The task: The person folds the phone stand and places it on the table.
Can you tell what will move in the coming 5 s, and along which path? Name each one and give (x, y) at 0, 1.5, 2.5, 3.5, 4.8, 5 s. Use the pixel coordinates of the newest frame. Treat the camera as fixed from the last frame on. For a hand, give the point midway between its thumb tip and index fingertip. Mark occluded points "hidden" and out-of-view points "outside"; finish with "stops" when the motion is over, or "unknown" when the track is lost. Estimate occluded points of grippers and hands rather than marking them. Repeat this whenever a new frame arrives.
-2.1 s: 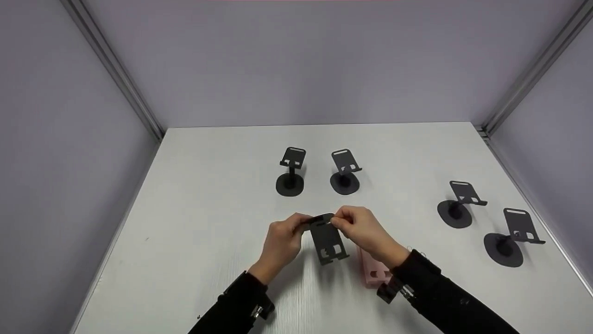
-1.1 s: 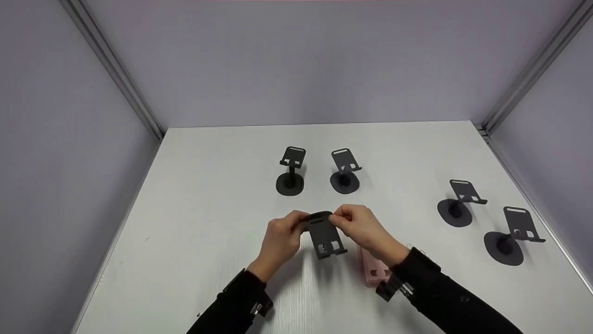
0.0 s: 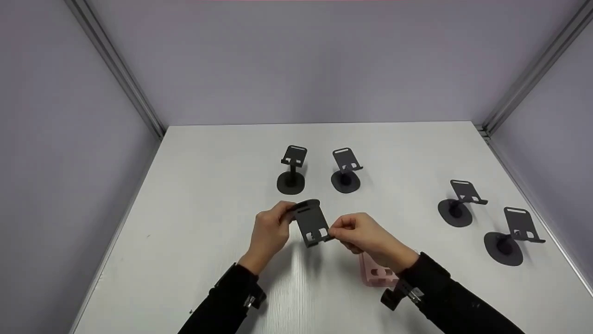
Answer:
black folding phone stand: (311, 222) (314, 227) (317, 232) (316, 238) (310, 271) (315, 269)
left hand: (294, 211) (298, 216) (305, 223) (306, 229) (296, 259) (295, 262)
right hand: (328, 236) (329, 244) (330, 247) (328, 256) (350, 215) (347, 208)

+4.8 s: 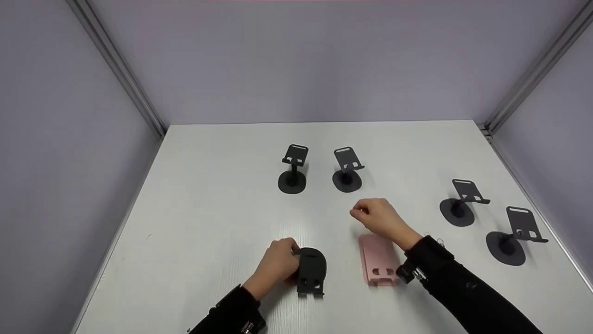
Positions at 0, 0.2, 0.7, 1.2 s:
left hand: (298, 258) (296, 261) (297, 255) (275, 232)
right hand: (351, 214) (349, 208) (336, 198) (323, 181)

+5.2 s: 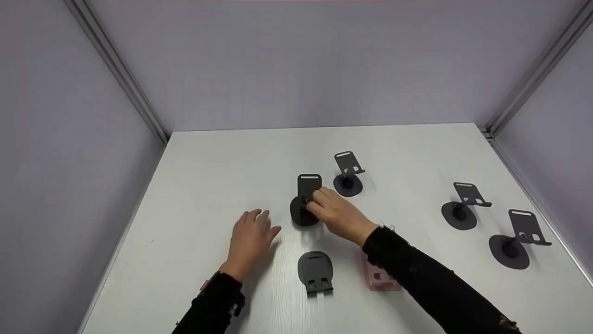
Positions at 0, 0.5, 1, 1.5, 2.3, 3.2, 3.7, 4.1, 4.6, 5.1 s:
black folding phone stand: hidden (306, 205) (305, 212) (309, 214) (318, 221) (321, 224) (321, 226) (322, 226) (322, 230) (323, 233)

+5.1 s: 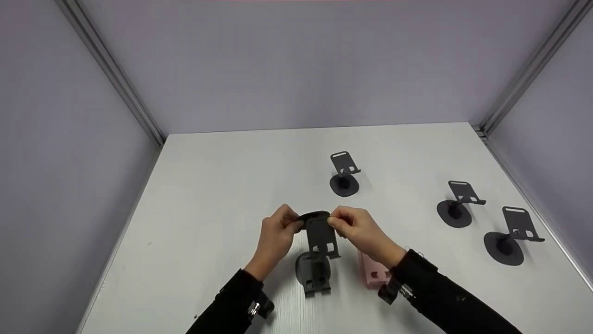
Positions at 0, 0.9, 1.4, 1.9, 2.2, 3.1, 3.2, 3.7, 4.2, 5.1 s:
black folding phone stand: (320, 233) (322, 233) (315, 230) (307, 221) (304, 219) (308, 224) (308, 224) (310, 223) stops
left hand: (301, 222) (302, 222) (296, 220) (286, 214) (283, 213) (287, 216) (288, 217) (291, 219) (296, 220) (299, 221)
right hand: (328, 225) (327, 226) (322, 223) (323, 230) (323, 235) (325, 241) (324, 241) (326, 240) stops

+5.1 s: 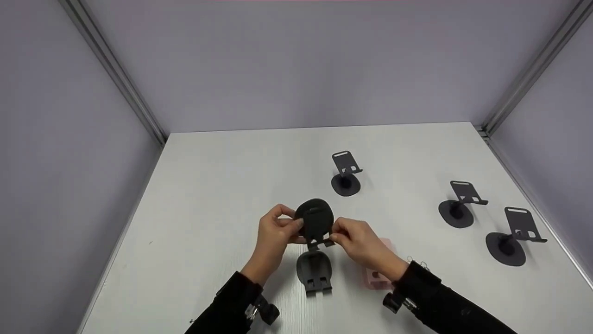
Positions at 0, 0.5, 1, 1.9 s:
black folding phone stand: (315, 222) (313, 225) (297, 230) (265, 260)
left hand: (301, 221) (299, 221) (283, 227) (252, 252)
right hand: (331, 238) (327, 244) (338, 236) (378, 215)

